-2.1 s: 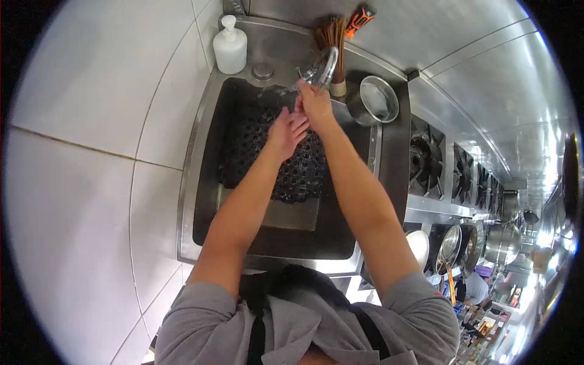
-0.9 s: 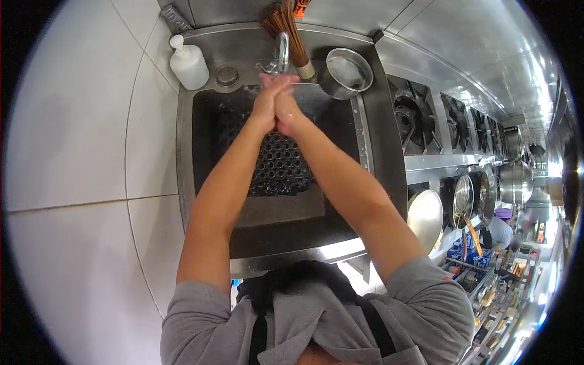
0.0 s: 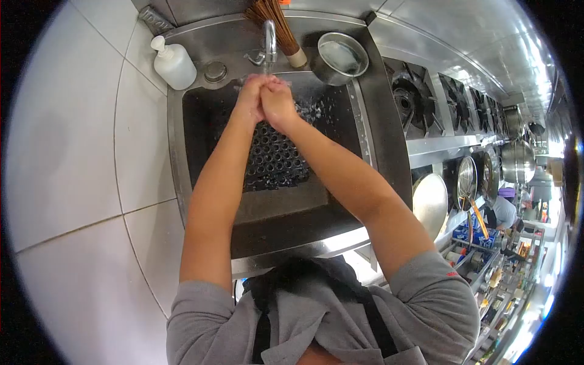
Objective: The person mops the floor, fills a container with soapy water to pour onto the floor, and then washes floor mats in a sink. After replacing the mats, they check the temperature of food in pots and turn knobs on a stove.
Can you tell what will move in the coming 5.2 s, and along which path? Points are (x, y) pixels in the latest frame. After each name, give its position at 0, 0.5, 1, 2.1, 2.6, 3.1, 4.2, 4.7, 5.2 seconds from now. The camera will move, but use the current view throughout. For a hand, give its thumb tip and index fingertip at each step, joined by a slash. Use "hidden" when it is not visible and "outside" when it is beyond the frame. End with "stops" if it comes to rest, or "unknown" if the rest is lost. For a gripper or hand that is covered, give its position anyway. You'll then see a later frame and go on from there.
left hand: (271, 75)/(274, 78) (274, 79)/(272, 86) (245, 59)/(245, 60) (266, 147)/(259, 151) unknown
right hand: (264, 87)/(257, 87) (290, 169)/(282, 153) (327, 242)/(326, 229) (336, 338)/(333, 337) unknown

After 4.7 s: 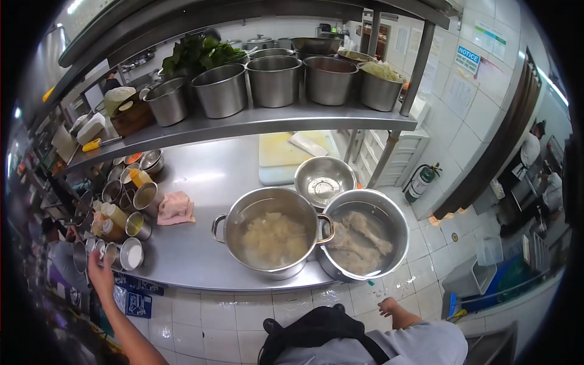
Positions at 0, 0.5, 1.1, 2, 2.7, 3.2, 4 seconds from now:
yellow long-nosed gas lighter: (95, 144) (90, 146) (95, 231) outside outside outside outside
left hand: (105, 255)/(98, 249) (87, 163)/(83, 147) (100, 236)/(102, 233) outside outside outside outside
right hand: (377, 305)/(379, 308) (351, 359)/(351, 354) (329, 320)/(332, 321) outside outside outside outside

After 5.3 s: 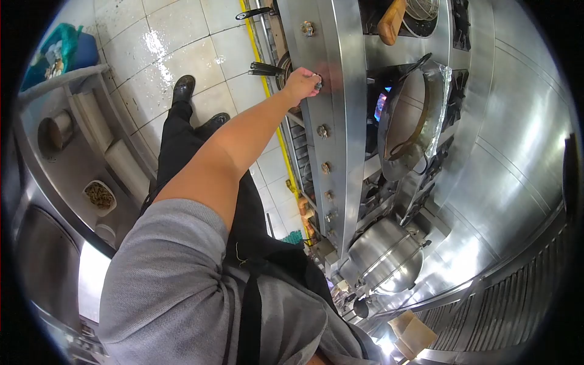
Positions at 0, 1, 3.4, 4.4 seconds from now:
left hand: (321, 77)/(315, 77) (295, 97)/(285, 88) unknown
right hand: (278, 248)/(276, 246) (314, 242)/(318, 236) outside unknown

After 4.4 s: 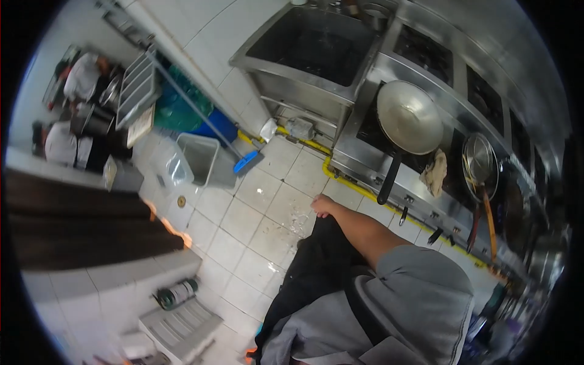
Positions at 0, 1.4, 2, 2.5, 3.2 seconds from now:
black perforated rubber mat: (318, 47) (318, 47) (317, 51) (316, 53) (302, 24)

